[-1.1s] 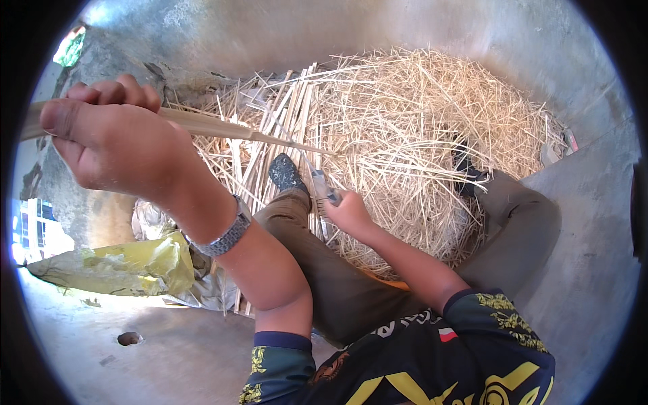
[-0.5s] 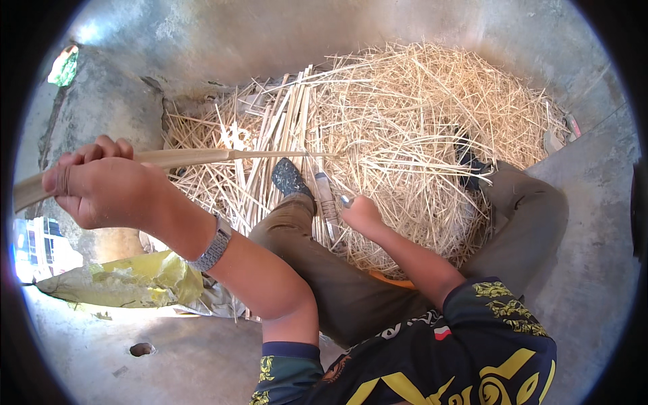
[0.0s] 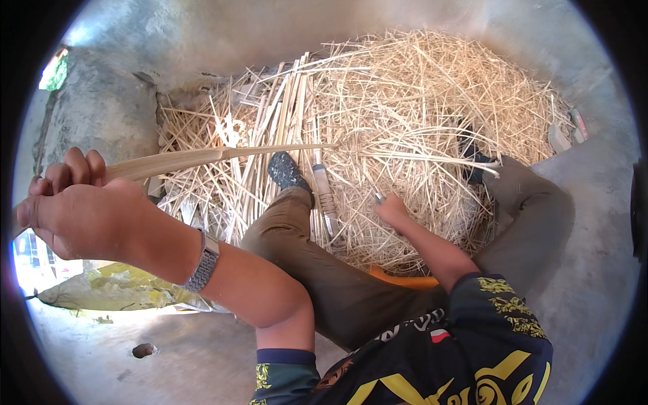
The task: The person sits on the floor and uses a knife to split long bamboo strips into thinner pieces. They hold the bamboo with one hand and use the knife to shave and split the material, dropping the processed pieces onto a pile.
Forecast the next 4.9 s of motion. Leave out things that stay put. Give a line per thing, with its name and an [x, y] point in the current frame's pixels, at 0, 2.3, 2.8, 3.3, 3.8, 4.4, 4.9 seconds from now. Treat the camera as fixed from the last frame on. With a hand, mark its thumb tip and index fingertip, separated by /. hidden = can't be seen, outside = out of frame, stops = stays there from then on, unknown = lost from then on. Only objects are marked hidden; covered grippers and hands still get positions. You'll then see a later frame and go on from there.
long bamboo strip: [187, 159] [218, 147] [206, 153] [165, 177] [158, 175] [137, 185] [137, 171]
long-bladed knife: [369, 186] [300, 162] [290, 157] [265, 170] [276, 155] [351, 184] [358, 185]
right hand: [377, 206]/[380, 207] [320, 215]/[326, 223] [322, 218]/[327, 223] [305, 216]/[311, 218] [315, 209]/[320, 209] [361, 209]/[365, 215] [366, 211]/[370, 213]

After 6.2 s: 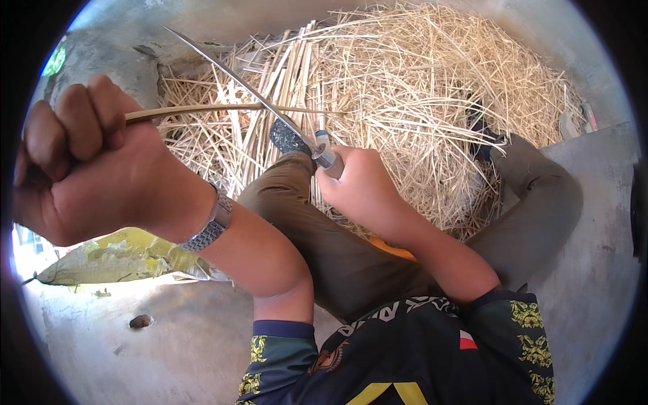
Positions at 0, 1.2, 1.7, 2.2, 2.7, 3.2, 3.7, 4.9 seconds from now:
long bamboo strip: [197, 107] [222, 94] [219, 99] [218, 103] [213, 107] [207, 112] [169, 103] [168, 103]
long-bladed knife: [269, 107] [375, 137] [337, 133] [338, 130] [318, 122] [332, 135] [326, 122] [360, 156]
right hand: [327, 172]/[333, 175] [385, 160]/[388, 164] [348, 154]/[353, 158] [353, 158]/[355, 162] [346, 154]/[347, 157] [347, 163]/[350, 164] [332, 166]/[338, 174] [373, 175]/[378, 176]

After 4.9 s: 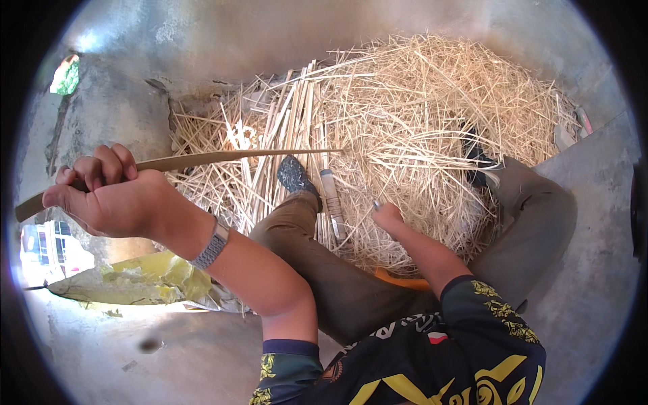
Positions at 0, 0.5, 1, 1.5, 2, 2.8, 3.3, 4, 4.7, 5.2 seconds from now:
long bamboo strip: [187, 160] [151, 154] [169, 151] [167, 150] [165, 137] [181, 129] [190, 136] [195, 157] [211, 153] [223, 145]
long-bladed knife: [360, 193] [337, 142] [304, 147] [278, 160] [320, 167] [340, 179] [332, 160] [327, 163] [324, 177] [334, 173]
left hand: [46, 204]/[76, 172] [34, 212]/[57, 166] [42, 172]/[67, 156] [44, 168]/[67, 151] [52, 146]/[74, 133] [46, 146]/[68, 133] [43, 154]/[67, 142] [55, 175]/[68, 163] [59, 174]/[64, 169] [53, 145]/[66, 146]
right hand: [374, 210]/[378, 212] [342, 191]/[346, 196] [328, 208]/[336, 216] [314, 210]/[320, 211] [336, 209]/[341, 216] [345, 204]/[350, 209] [343, 206]/[348, 215] [342, 199]/[346, 204] [332, 205]/[337, 209] [342, 200]/[347, 204]

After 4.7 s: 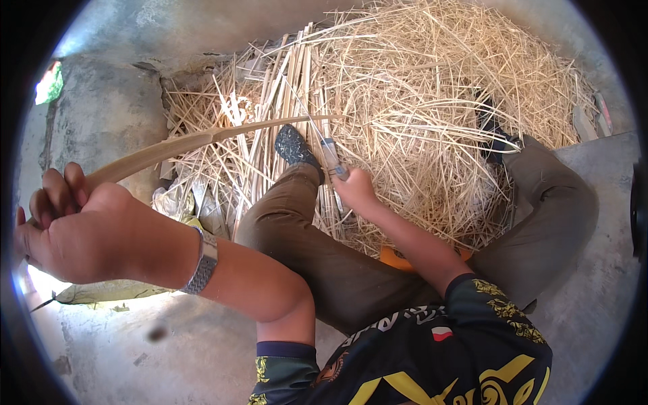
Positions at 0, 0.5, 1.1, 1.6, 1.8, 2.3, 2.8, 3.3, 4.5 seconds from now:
long bamboo strip: [180, 146] [189, 138] [199, 135] [193, 146] [194, 137] [184, 153] [169, 165] [187, 236] [184, 265]
long-bladed knife: [326, 148] [337, 143] [327, 131] [328, 144] [356, 131] [369, 149] [341, 109] [373, 145] [405, 155]
right hand: [335, 178]/[341, 182] [346, 172]/[351, 176] [345, 173]/[350, 174] [344, 170]/[346, 174] [367, 165]/[372, 168] [377, 177]/[381, 178] [364, 153]/[372, 158] [392, 176]/[396, 178] [448, 165]/[448, 159]

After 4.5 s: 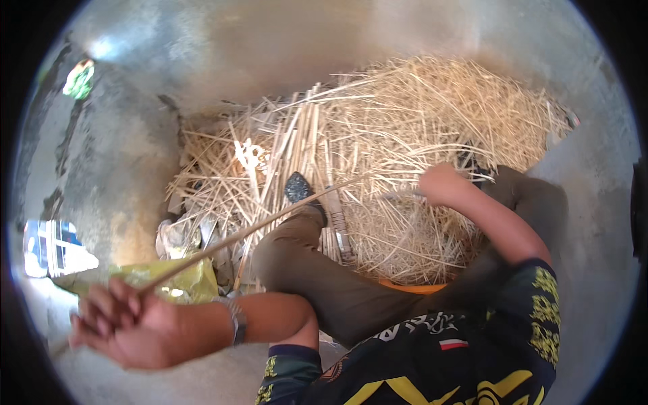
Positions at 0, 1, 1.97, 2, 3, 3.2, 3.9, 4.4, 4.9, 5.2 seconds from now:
long bamboo strip: [228, 241] [269, 85] [226, 61] [224, 60] [181, 159] [159, 145] [234, 102] [285, 103] [272, 106] [219, 133]
long-bladed knife: [401, 193] [439, 223] [439, 225] [439, 224] [440, 225] [439, 225] [443, 180] [443, 191] [442, 192] [441, 196]
left hand: [72, 331]/[91, 318] [320, 109]/[310, 93] [283, 111]/[267, 82] [281, 112]/[269, 84] [192, 146]/[212, 135] [171, 161]/[210, 132] [252, 108]/[279, 101] [302, 111]/[307, 113] [290, 112]/[297, 108] [236, 121]/[249, 92]
right hand: [437, 199]/[436, 194] [470, 233]/[470, 226] [470, 232]/[469, 224] [470, 232]/[469, 224] [471, 233]/[470, 226] [473, 234]/[471, 227] [473, 214]/[476, 207] [473, 219]/[475, 211] stops

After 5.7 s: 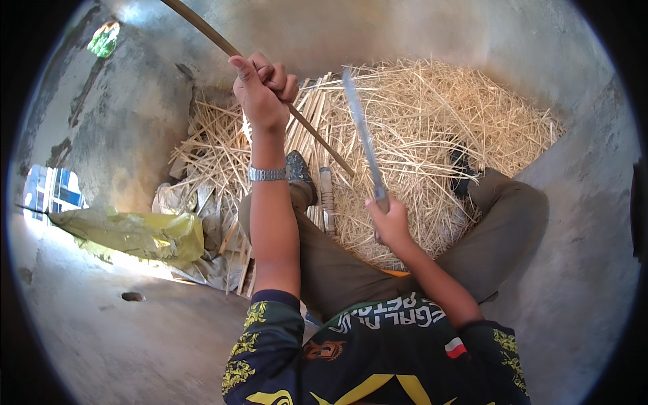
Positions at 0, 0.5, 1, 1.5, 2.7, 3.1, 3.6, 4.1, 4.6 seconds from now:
long bamboo strip: [265, 81] [278, 98] [277, 93] [288, 126] [257, 120] [262, 123] [268, 153] [276, 147] [266, 142]
long-bladed knife: [368, 148] [361, 148] [353, 178] [378, 150] [356, 188] [353, 183] [405, 131] [365, 195] [355, 190]
left hand: [226, 62]/[260, 82] [220, 59]/[253, 77] [224, 46]/[257, 58] [222, 49]/[247, 68] [221, 74]/[252, 89] [219, 72]/[252, 83] [207, 72]/[236, 82] [221, 66]/[249, 79] [206, 74]/[232, 88]
right hand: [371, 202]/[375, 207] [371, 212]/[376, 217] [368, 225]/[374, 229] [371, 216]/[378, 221] [374, 227]/[382, 230] [369, 230]/[377, 235] [377, 206]/[380, 213] [380, 226]/[389, 230] [371, 225]/[378, 231]

